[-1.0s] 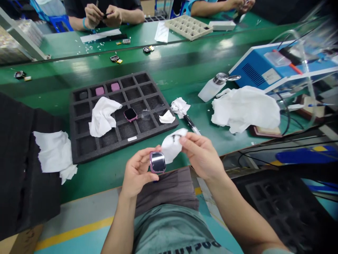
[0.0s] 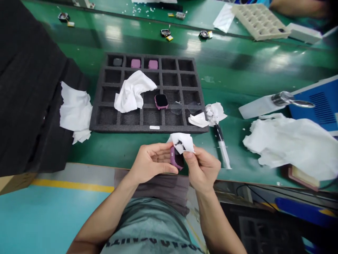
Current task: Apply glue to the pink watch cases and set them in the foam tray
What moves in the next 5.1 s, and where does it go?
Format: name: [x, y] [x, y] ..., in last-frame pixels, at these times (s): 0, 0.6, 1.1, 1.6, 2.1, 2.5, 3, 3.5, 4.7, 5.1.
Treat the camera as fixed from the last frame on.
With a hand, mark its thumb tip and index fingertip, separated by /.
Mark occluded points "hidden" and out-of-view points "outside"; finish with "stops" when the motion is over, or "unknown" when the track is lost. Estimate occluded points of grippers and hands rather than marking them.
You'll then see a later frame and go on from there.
pink watch case with black screen: [176, 159] [178, 164] [176, 159] [174, 154] [175, 157] [169, 149] [167, 149] [172, 154] [160, 155] [160, 155]
small white wipe with black stains: [182, 143] [178, 147] [178, 152] [196, 148] [189, 144] [184, 150] [224, 161] [247, 148] [226, 150] [226, 150]
white cleaning cloth: [133, 92] [133, 92] [133, 92] [133, 92] [133, 92] [133, 92] [133, 92] [133, 92] [127, 84] [102, 107]
left hand: [180, 177]/[176, 146] [183, 176]/[180, 153] [179, 167]/[175, 151] [174, 171]/[173, 141] [176, 177]/[175, 144] [177, 166]/[166, 139] [173, 165]/[161, 140] [170, 160]/[175, 145] [112, 100]/[110, 100] [38, 83]/[49, 96]
right hand: [183, 152]/[179, 148] [183, 157]/[179, 159] [190, 161]/[184, 162] [218, 146]/[210, 153] [202, 152]/[193, 151] [192, 157]/[183, 158] [249, 161]/[245, 162] [270, 134]/[262, 142] [135, 55]/[126, 56] [116, 87]/[137, 90]

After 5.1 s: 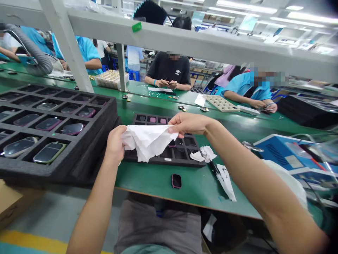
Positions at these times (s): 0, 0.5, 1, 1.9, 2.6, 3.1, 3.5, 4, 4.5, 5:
white cleaning cloth: [148, 140] [163, 157] [174, 155] [181, 177] [182, 184] [183, 184] [185, 186] [186, 187] [187, 184] [189, 187]
left hand: [129, 128]/[127, 133] [162, 163]/[157, 151] [164, 139]/[165, 146] [178, 181]/[177, 175] [177, 169]/[179, 172] [179, 169]/[183, 176] [183, 169]/[188, 173] [184, 171]/[188, 172] [185, 174]/[189, 174] [189, 178]/[194, 180]
right hand: [167, 133]/[172, 134] [168, 141]/[171, 153] [204, 140]/[204, 143] [183, 184]/[182, 182] [183, 176]/[185, 182] [185, 176]/[187, 183] [188, 177]/[190, 182] [188, 181]/[187, 179] [189, 182]/[189, 182] [192, 181]/[192, 188]

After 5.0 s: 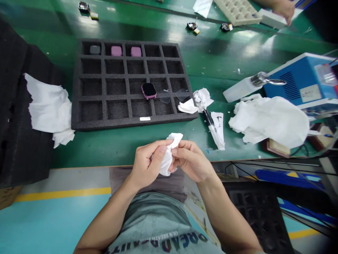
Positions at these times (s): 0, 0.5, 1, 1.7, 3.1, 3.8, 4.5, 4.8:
white cleaning cloth: [168, 154] [168, 160] [170, 161] [165, 164] [177, 161] [170, 152] [168, 148] [164, 156]
left hand: [166, 147]/[174, 145] [164, 148]/[165, 152] [165, 152]/[165, 156] [168, 146]/[165, 156] [169, 143]/[167, 154] [164, 140]/[172, 145] [176, 149]/[172, 146] [162, 139]/[169, 150]
right hand: [169, 151]/[171, 155] [171, 156]/[169, 160] [172, 160]/[166, 164] [170, 166]/[170, 164] [177, 145]/[180, 163] [167, 154]/[171, 155] [168, 155]/[171, 161] [165, 156]/[171, 159]

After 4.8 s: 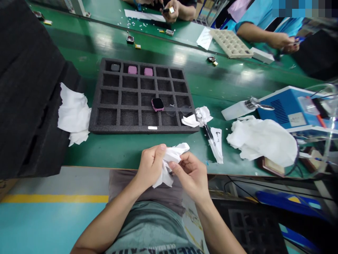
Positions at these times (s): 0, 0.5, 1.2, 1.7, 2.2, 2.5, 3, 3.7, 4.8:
pink watch case with black screen: [157, 104] [157, 104] [157, 104] [157, 104] [157, 104] [157, 104] [157, 104] [157, 104] [168, 140]
white cleaning cloth: [170, 161] [172, 172] [170, 165] [167, 163] [160, 156] [160, 154] [121, 126] [104, 103] [104, 103]
left hand: [169, 145]/[174, 157] [179, 161]/[183, 154] [170, 148]/[169, 159] [168, 148]/[172, 149] [161, 145]/[159, 155] [161, 139]/[159, 146] [99, 109]/[109, 122] [125, 119]/[117, 104] [177, 158]/[166, 127]
right hand: [170, 162]/[175, 165] [180, 158]/[179, 163] [171, 163]/[171, 161] [174, 159]/[170, 150] [163, 150]/[163, 158] [168, 144]/[166, 149] [197, 143]/[188, 145] [164, 112]/[156, 83] [177, 151]/[172, 93]

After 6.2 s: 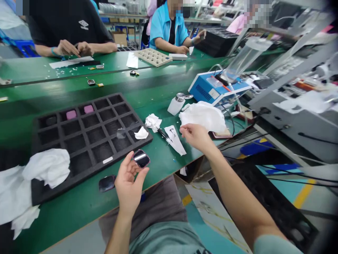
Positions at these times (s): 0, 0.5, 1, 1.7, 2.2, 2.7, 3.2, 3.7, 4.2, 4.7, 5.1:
pink watch case with black screen: [141, 159] [142, 161] [139, 167] [149, 169] [147, 167] [145, 163] [145, 167] [151, 168] [154, 169] [158, 170] [158, 169]
small white wipe with black stains: [175, 140] [180, 139] [153, 160] [149, 151] [148, 158] [158, 172] [157, 152] [150, 155] [152, 157] stops
left hand: [148, 167]/[133, 152] [148, 168]/[134, 154] [145, 175]/[132, 159] [152, 179]/[141, 161] [150, 177]/[139, 161] [147, 172]/[136, 158] [150, 176]/[137, 160] [154, 178]/[143, 160] [156, 180]/[147, 161] [159, 182]/[152, 162] [161, 182]/[151, 161]
right hand: [184, 132]/[182, 135] [181, 134]/[185, 138] [161, 148]/[158, 149] [153, 157]/[153, 161] [153, 165]/[153, 169] [165, 165]/[164, 169] [163, 149]/[163, 151] [155, 158]/[152, 160] [156, 164]/[154, 165] [156, 162]/[155, 165] [156, 160]/[156, 162]

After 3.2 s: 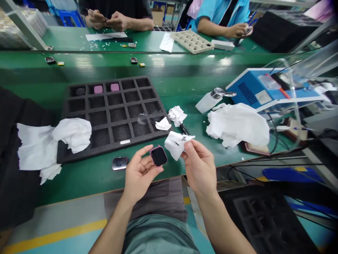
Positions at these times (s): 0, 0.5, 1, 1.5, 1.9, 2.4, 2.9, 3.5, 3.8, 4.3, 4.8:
pink watch case with black screen: [158, 156] [162, 158] [163, 161] [166, 164] [166, 163] [165, 164] [169, 170] [170, 174] [171, 174] [163, 167] [156, 160]
small white wipe with black stains: [177, 144] [167, 145] [167, 149] [166, 151] [166, 150] [164, 149] [163, 152] [160, 159] [158, 162] [159, 165] [179, 151]
left hand: [164, 167]/[153, 147] [167, 170]/[158, 149] [168, 172]/[161, 151] [171, 175]/[166, 153] [173, 176]/[166, 152] [174, 178]/[161, 147] [177, 182]/[165, 150] [176, 181]/[165, 153] [172, 178]/[163, 149] [166, 176]/[160, 150] [159, 169]/[154, 150]
right hand: [185, 143]/[183, 144] [173, 150]/[169, 151] [171, 156]/[168, 157] [172, 154]/[169, 156] [172, 153]/[171, 154] [171, 151]/[170, 153] [172, 154]/[171, 158] [168, 157]/[171, 164] [166, 159]/[171, 163] [167, 162]/[172, 165] [190, 145]/[189, 148]

